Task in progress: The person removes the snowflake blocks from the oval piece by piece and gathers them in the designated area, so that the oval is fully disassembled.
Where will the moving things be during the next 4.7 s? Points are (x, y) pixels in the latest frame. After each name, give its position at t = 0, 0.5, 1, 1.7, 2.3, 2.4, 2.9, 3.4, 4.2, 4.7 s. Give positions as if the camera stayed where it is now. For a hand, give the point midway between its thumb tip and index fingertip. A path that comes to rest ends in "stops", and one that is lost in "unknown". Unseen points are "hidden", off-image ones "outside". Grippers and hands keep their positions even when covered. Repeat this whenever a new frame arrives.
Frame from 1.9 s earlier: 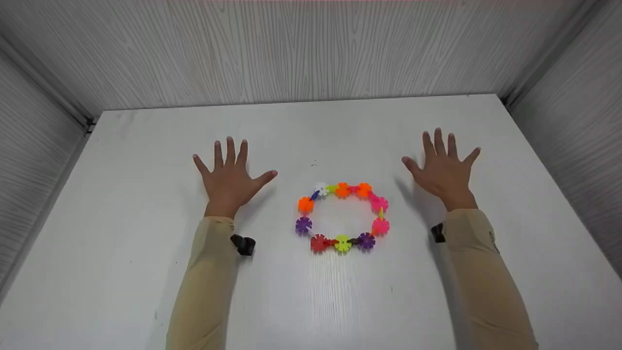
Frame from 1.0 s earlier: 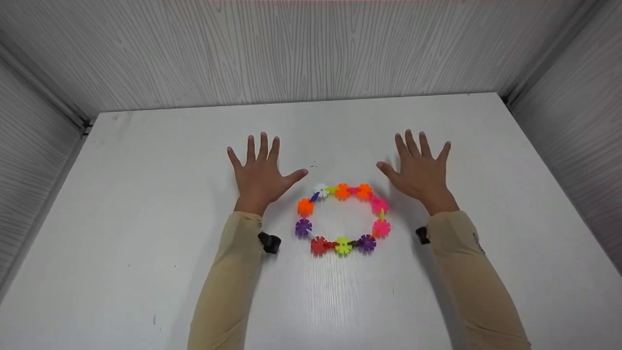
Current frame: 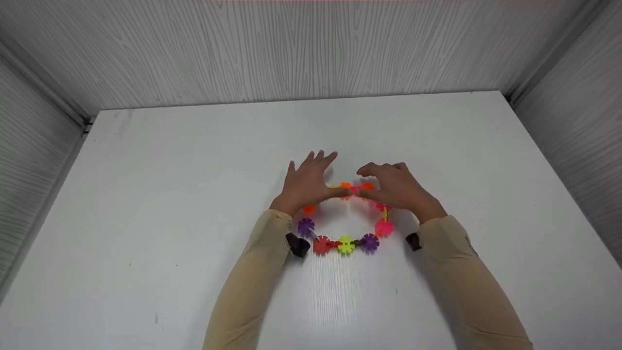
multicolored snowflake block chain: (346, 246) (347, 246) (351, 242) (360, 244) (360, 246) (359, 246) (355, 246) (351, 249) (347, 251) (347, 252)
left hand: (340, 167) (349, 179) (352, 186) (344, 185) stops

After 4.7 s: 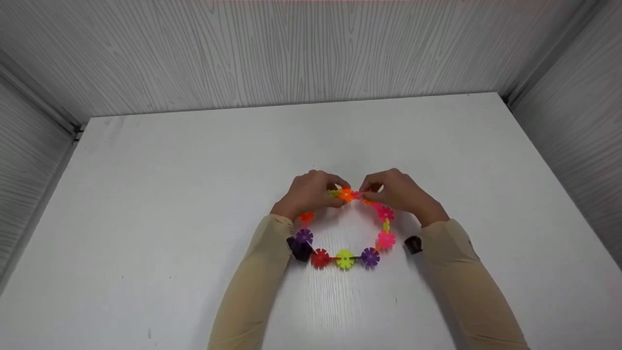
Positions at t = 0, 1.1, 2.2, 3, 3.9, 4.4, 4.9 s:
orange snowflake block: (347, 194) (346, 196) (349, 199) (349, 197) (325, 187) (327, 182) (330, 181)
yellow-green snowflake block: (335, 193) (334, 195) (337, 198) (337, 197) (313, 188) (314, 183) (318, 183)
left hand: (343, 191) (343, 193) (345, 195) (346, 194) (321, 186) (327, 179) (327, 177)
right hand: (355, 193) (351, 194) (355, 197) (356, 197) (378, 188) (373, 186) (372, 187)

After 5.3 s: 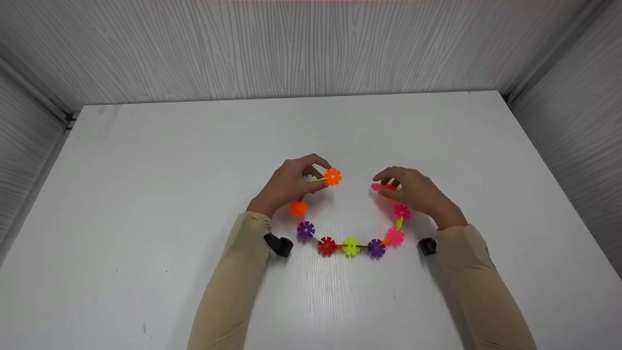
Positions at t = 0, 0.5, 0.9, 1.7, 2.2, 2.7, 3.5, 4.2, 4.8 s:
multicolored snowflake block chain: (351, 247) (351, 247) (351, 247) (351, 248) (348, 249) (349, 249) (356, 249) (333, 236) (334, 241)
orange snowflake block: (332, 177) (333, 178) (334, 181) (339, 184) (341, 185) (343, 185) (351, 182) (397, 173) (411, 170)
yellow-green snowflake block: (321, 180) (321, 181) (321, 181) (327, 182) (329, 183) (330, 181) (340, 180) (314, 170) (316, 175)
left hand: (326, 174) (326, 175) (325, 177) (327, 180) (328, 180) (329, 180) (338, 177) (310, 167) (316, 174)
right hand: (372, 184) (375, 187) (377, 179) (348, 174) (336, 179) (333, 182) (343, 181) (390, 169) (404, 168)

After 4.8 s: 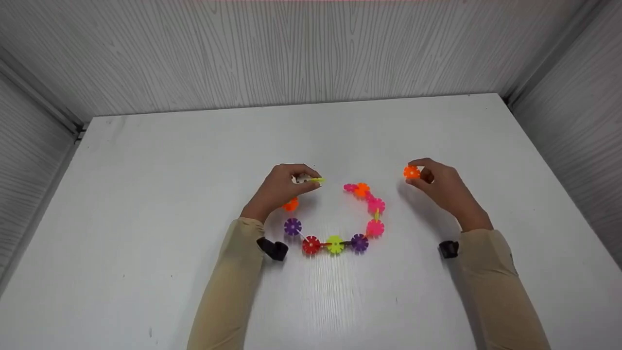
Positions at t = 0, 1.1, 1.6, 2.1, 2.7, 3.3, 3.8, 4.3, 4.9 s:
orange snowflake block: (411, 173) (414, 181) (412, 185) stops
yellow-green snowflake block: (317, 180) (320, 179) (325, 180) (328, 181) (329, 181) (333, 183) stops
white snowflake block: (304, 180) (309, 179) (315, 178) (318, 177) (319, 178) (322, 179) stops
right hand: (405, 171) (409, 179) (407, 182) (406, 181) (394, 169) (365, 168) (340, 172) (331, 176) (331, 181)

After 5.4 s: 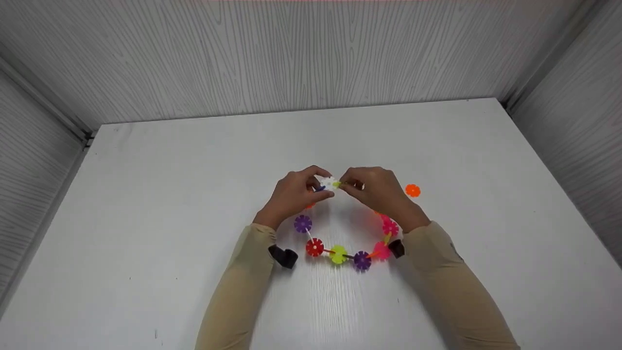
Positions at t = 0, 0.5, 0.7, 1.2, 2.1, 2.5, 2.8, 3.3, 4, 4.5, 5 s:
multicolored snowflake block chain: (338, 255) (314, 247) (321, 243) stops
yellow-green snowflake block: (338, 184) (390, 169) (403, 170) (419, 169) (429, 181) stops
white snowflake block: (328, 184) (294, 178) (303, 178) (306, 176) (306, 178) (308, 179) (313, 181) (316, 183) (320, 186) (329, 189) (332, 189)
left hand: (328, 182) (298, 174) (301, 174) (304, 173) (303, 174) (303, 178) (306, 178) (307, 181) (309, 183) (316, 185) (318, 186)
right hand: (337, 182) (384, 168) (402, 165) (417, 164) (428, 176) (430, 180) (428, 179) (425, 172) (390, 163) (356, 168) (334, 179)

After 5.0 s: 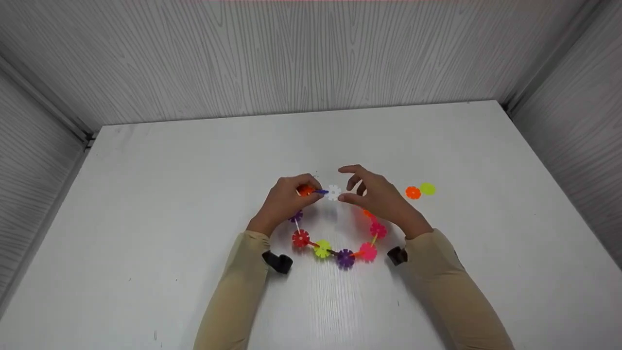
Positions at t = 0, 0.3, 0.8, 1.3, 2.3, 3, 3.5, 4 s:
multicolored snowflake block chain: (323, 250) (324, 250) (324, 250) (311, 247) (309, 248) (310, 247) (311, 247) (317, 248)
white snowflake block: (333, 193) (335, 192) (337, 192) (369, 181) (411, 196) (418, 205) stops
left hand: (319, 189) (320, 188) (321, 188) (306, 184) stops
right hand: (335, 182) (328, 186) (326, 190) (356, 181) (403, 194) (410, 203) (411, 208) (410, 210)

